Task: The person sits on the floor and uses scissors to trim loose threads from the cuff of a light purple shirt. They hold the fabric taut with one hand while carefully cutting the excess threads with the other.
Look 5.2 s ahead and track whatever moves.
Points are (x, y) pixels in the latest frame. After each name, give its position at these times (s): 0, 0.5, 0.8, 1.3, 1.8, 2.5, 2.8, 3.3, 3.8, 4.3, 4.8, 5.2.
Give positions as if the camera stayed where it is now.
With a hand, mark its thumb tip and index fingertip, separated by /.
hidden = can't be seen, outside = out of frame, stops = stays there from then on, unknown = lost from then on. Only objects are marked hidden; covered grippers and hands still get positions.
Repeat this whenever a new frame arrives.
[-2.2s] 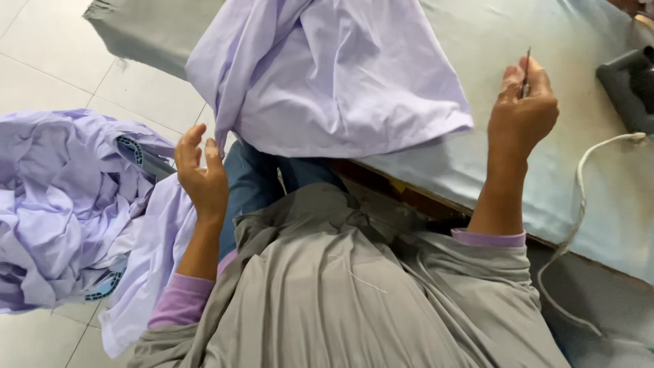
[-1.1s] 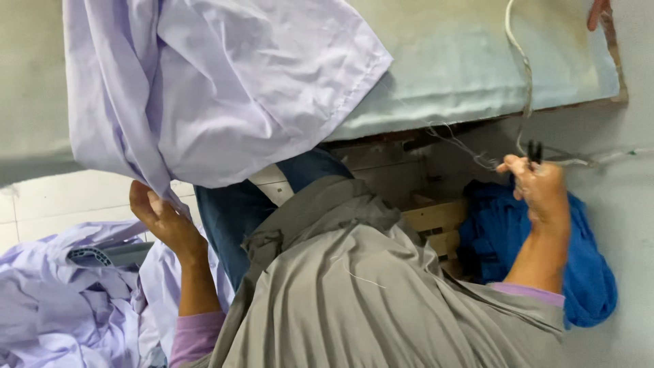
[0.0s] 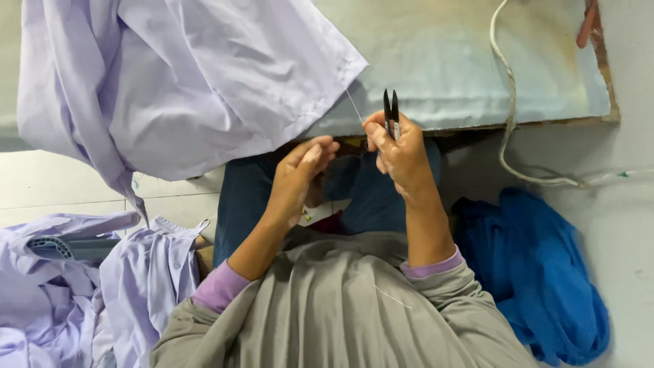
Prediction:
light purple shirt: (179, 82) (179, 82) (181, 87) (180, 101) (173, 91) (176, 111) (183, 109) (182, 105) (186, 110) (168, 99) (169, 94) (172, 102)
black thread snips: (391, 118) (388, 122) (380, 130) (383, 131) (445, 79) (312, 139) (287, 183) (258, 138) (292, 187) (314, 96) (356, 88) (318, 134)
left hand: (320, 147)/(330, 136) (314, 111)/(329, 104) (303, 94)/(306, 97) (281, 102)/(277, 106) (273, 101)/(273, 105) (244, 141)/(245, 142) (231, 140)/(237, 135) (238, 141)/(246, 129) (252, 147)/(254, 146) (250, 120)/(231, 106) (239, 104)/(249, 97) (257, 127)/(266, 124)
right hand: (369, 124)/(366, 124) (361, 129)/(359, 128) (355, 138)/(350, 137) (358, 138)/(350, 138) (436, 88)/(431, 78) (285, 143)/(285, 141) (261, 202)/(262, 173) (265, 143)/(254, 122) (264, 191)/(260, 187) (285, 92)/(285, 91) (326, 67)/(328, 71) (290, 130)/(291, 133)

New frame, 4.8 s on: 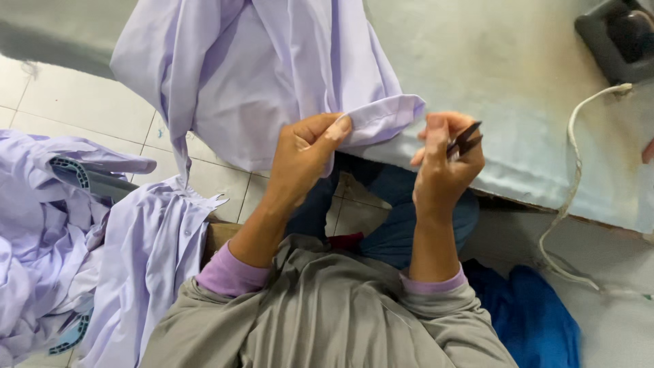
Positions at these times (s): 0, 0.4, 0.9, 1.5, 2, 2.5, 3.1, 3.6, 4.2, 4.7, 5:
light purple shirt: (261, 77) (260, 85) (262, 87) (261, 88) (260, 93) (270, 97) (333, 82) (345, 110) stops
black thread snips: (460, 142) (403, 171) (401, 213) (392, 170) (395, 184) (422, 158) (421, 139) (392, 190) (414, 179) (416, 206) (427, 232)
left hand: (349, 120)/(357, 116) (350, 145)/(359, 145) (364, 151)/(369, 152) (370, 155)/(375, 150) (375, 159)/(380, 151) (399, 197)/(397, 177) (208, 130)/(163, 104) (343, 120)/(325, 145) (335, 217)/(320, 238) (348, 167)/(352, 154) (382, 189)/(365, 167)
right hand: (440, 113)/(436, 116) (377, 157)/(374, 159) (371, 231)/(367, 198) (376, 166)/(385, 156) (374, 171)/(377, 171) (394, 153)/(393, 161) (391, 134)/(375, 133) (362, 199)/(356, 184) (383, 181)/(380, 171) (378, 207)/(379, 196) (393, 231)/(390, 228)

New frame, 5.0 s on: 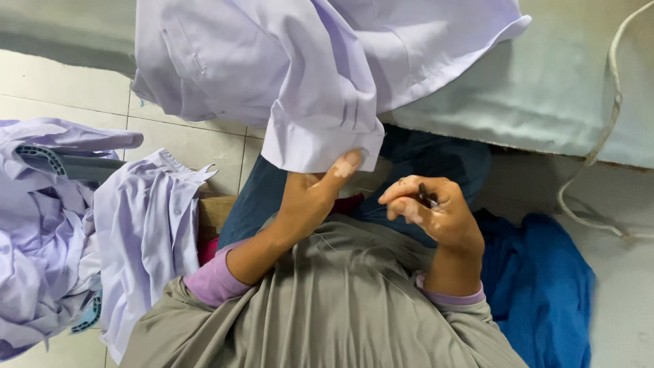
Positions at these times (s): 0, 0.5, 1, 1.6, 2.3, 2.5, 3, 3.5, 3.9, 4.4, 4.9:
light purple shirt: (317, 63) (315, 70) (311, 73) (311, 80) (313, 76) (312, 77) (311, 78) (313, 72) (314, 61) (311, 57) (308, 50)
black thread snips: (426, 198) (399, 142) (385, 157) (366, 176) (367, 178) (374, 178) (415, 199) (415, 166) (409, 163) (415, 177) (414, 152)
left hand: (369, 156)/(349, 128) (357, 161)/(337, 136) (345, 163)/(330, 148) (342, 176)/(326, 153) (338, 180)/(324, 153) (339, 182)/(323, 153) (341, 175)/(347, 157) (362, 256)/(350, 247) (346, 164)/(361, 150) (336, 146)/(339, 117) (331, 146)/(333, 124)
right hand: (386, 200)/(383, 196) (375, 144)/(368, 143) (395, 146)/(373, 138) (358, 179)/(363, 166) (361, 178)/(365, 170) (360, 180)/(365, 166) (373, 197)/(392, 213) (374, 155)/(392, 170) (367, 173)/(381, 154) (364, 173)/(364, 155) (371, 158)/(369, 165)

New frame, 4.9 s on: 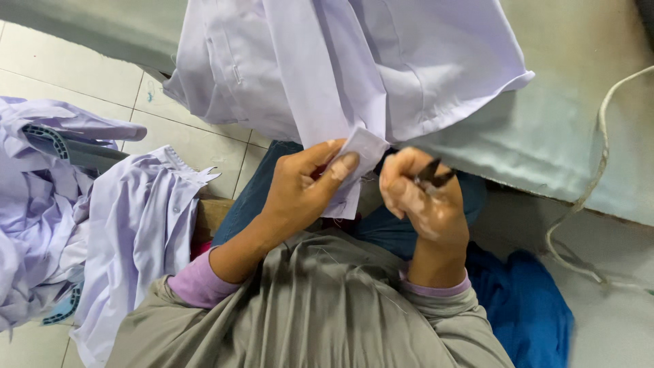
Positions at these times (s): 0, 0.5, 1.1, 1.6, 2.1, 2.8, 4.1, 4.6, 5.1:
light purple shirt: (342, 74) (343, 73) (340, 75) (340, 79) (343, 81) (338, 82) (333, 96) stops
black thread snips: (429, 178) (391, 165) (393, 162) (433, 162) (407, 169) (420, 199) (426, 183) (413, 184) (401, 193)
left hand: (351, 163)/(355, 143) (352, 155)/(358, 140) (357, 163)/(362, 147) (365, 179)/(370, 157) (365, 169)/(372, 150) (365, 180)/(371, 163) (354, 207)/(355, 210) (359, 202)/(362, 196) (352, 198)/(363, 178)
right hand: (389, 179)/(385, 185) (380, 165)/(385, 162) (386, 163)/(388, 167) (401, 160)/(397, 167) (391, 170)/(395, 164) (385, 187)/(387, 194) (400, 192)/(400, 201) (374, 194)/(371, 192) (355, 189)/(370, 175)

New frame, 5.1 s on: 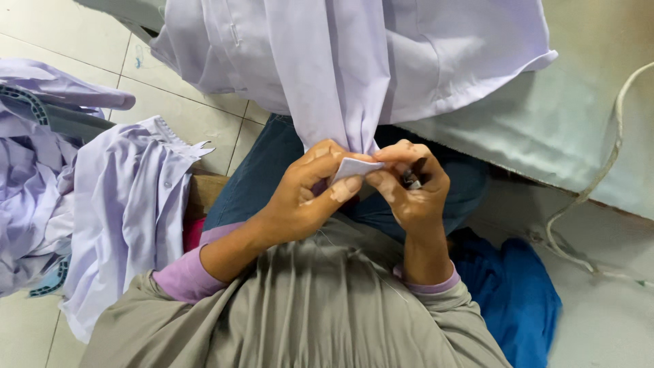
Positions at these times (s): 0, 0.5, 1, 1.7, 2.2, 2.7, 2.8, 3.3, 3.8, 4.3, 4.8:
black thread snips: (411, 177) (401, 182) (392, 169) (410, 171) (390, 165) (397, 155) (412, 151) (420, 143) (445, 165) (425, 176) (426, 157)
left hand: (360, 181)/(373, 160) (346, 165)/(362, 157) (352, 174)/(367, 153) (359, 173)/(364, 162) (352, 168)/(364, 157) (349, 169)/(362, 154) (332, 152)/(347, 141) (294, 121)/(316, 114) (332, 156)/(336, 135) (322, 141)/(318, 136) (315, 137)/(315, 128)
right hand: (362, 171)/(378, 157) (399, 195)/(374, 177) (376, 168)/(380, 168) (380, 152)/(388, 152) (375, 174)/(374, 168) (387, 160)/(380, 165) (379, 156)/(387, 142) (415, 151)/(402, 177) (396, 162)/(407, 146) (393, 169)/(395, 172) (395, 158)/(390, 150)

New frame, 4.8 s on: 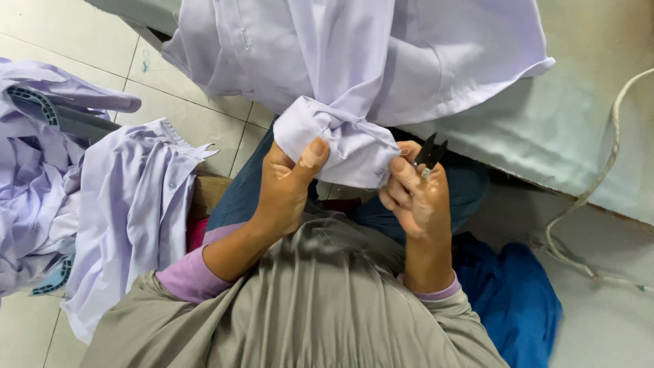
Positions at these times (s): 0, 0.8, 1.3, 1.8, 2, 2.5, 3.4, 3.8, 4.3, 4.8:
black thread snips: (427, 158) (384, 223) (405, 183) (405, 184) (409, 214) (410, 172) (386, 170) (400, 180) (427, 187) (417, 236)
left hand: (320, 137)/(320, 129) (348, 164)/(344, 151) (350, 170)/(355, 158) (343, 152)/(350, 145) (343, 152)/(352, 142) (349, 165)/(355, 151) (351, 168)/(359, 154) (353, 169)/(362, 154) (319, 143)/(331, 145) (327, 145)/(338, 144)
right hand: (397, 159)/(392, 152) (343, 215)/(339, 217) (373, 165)/(374, 168) (371, 167)/(374, 167) (380, 223)/(375, 227) (369, 169)/(370, 168) (369, 173)/(376, 164) (353, 183)/(381, 166) (399, 189)/(402, 200) (402, 260)/(385, 255)

